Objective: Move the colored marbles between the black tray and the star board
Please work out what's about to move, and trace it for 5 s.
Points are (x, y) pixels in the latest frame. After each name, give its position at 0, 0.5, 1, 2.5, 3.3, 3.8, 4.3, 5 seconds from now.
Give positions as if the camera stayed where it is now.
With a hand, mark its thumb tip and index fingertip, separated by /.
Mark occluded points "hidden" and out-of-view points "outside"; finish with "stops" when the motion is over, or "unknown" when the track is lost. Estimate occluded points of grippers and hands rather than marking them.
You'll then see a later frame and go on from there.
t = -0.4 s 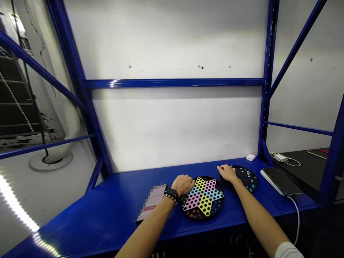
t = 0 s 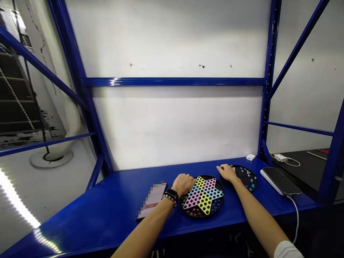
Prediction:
left hand: (197, 178)/(190, 185) (197, 179)/(193, 183) (197, 179)/(194, 183) (221, 169)/(221, 167) (184, 193)/(184, 193) (190, 188)/(188, 189) (191, 189)/(188, 191) (190, 188)/(189, 194)
right hand: (217, 166)/(221, 174) (217, 167)/(221, 174) (217, 167)/(221, 174) (216, 159)/(218, 166) (220, 167)/(224, 171) (204, 180)/(211, 176) stops

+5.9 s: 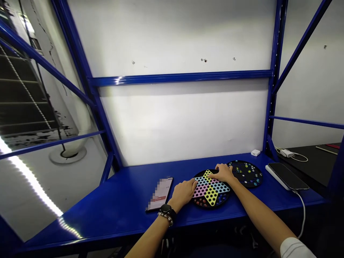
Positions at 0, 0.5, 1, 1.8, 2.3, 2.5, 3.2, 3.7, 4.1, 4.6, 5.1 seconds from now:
left hand: (196, 181)/(195, 185) (196, 181)/(195, 187) (195, 179)/(193, 186) (189, 166)/(188, 180) (221, 162)/(220, 164) (222, 164)/(222, 160) (191, 187)/(192, 187) (194, 184)/(194, 190) (196, 184)/(194, 192) (192, 178)/(189, 190) (219, 164)/(217, 168)
right hand: (209, 174)/(216, 172) (209, 175)/(216, 172) (209, 174)/(215, 171) (210, 166)/(215, 167) (216, 158)/(217, 164) unknown

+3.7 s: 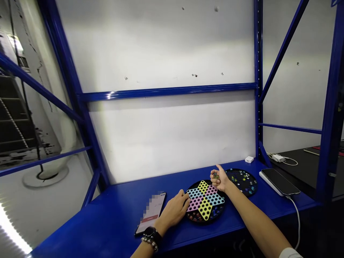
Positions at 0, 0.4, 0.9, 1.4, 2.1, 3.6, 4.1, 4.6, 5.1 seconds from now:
round black board with colorful star: (204, 200) (204, 200) (204, 200) (204, 200) (205, 198) (203, 189) stops
left hand: (190, 198)/(190, 204) (191, 198)/(190, 207) (187, 192)/(184, 205) (214, 174)/(213, 178) (210, 225)/(208, 197) unknown
right hand: (216, 165)/(213, 172) (216, 165)/(213, 172) (214, 165)/(211, 174) (205, 173)/(210, 180) (222, 174)/(222, 177) (212, 182)/(216, 184) (213, 182)/(216, 185) (208, 170)/(212, 179) (211, 171)/(210, 174)

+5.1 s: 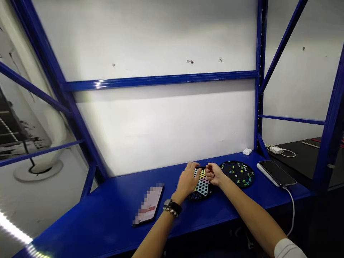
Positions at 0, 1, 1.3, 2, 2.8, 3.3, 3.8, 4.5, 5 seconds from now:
round black board with colorful star: (199, 182) (199, 182) (199, 182) (199, 182) (198, 180) (198, 177) (194, 177) (196, 178) (198, 180)
left hand: (199, 170)/(199, 169) (187, 184)/(184, 186) (185, 183)/(183, 183) unknown

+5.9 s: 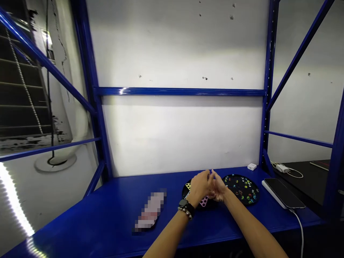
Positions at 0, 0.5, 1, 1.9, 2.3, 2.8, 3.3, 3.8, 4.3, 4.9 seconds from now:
left hand: (212, 174)/(210, 179) (186, 191)/(187, 192) (193, 177)/(192, 182) (205, 195)/(200, 184) (205, 197)/(202, 185) (204, 196)/(202, 186) (204, 199)/(201, 188) (206, 203)/(203, 189) (191, 183)/(193, 184) (192, 188)/(192, 189)
right hand: (210, 170)/(208, 183) (214, 172)/(217, 178) (210, 173)/(209, 181) (232, 179)/(232, 181) (206, 189)/(205, 183) (207, 191)/(202, 186) (205, 190)/(205, 189) (206, 188)/(207, 190) (209, 184)/(210, 187) (208, 185)/(209, 187)

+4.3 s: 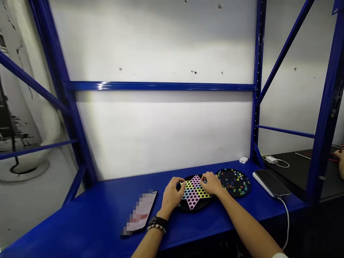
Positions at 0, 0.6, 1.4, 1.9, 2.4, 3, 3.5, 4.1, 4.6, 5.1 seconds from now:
left hand: (183, 181)/(185, 182) (184, 186)/(185, 187) (184, 186)/(185, 188) (184, 187)/(185, 188) stops
right hand: (201, 181)/(202, 184) (200, 182)/(202, 184) (230, 186)/(230, 186) (229, 186)/(228, 185) unknown

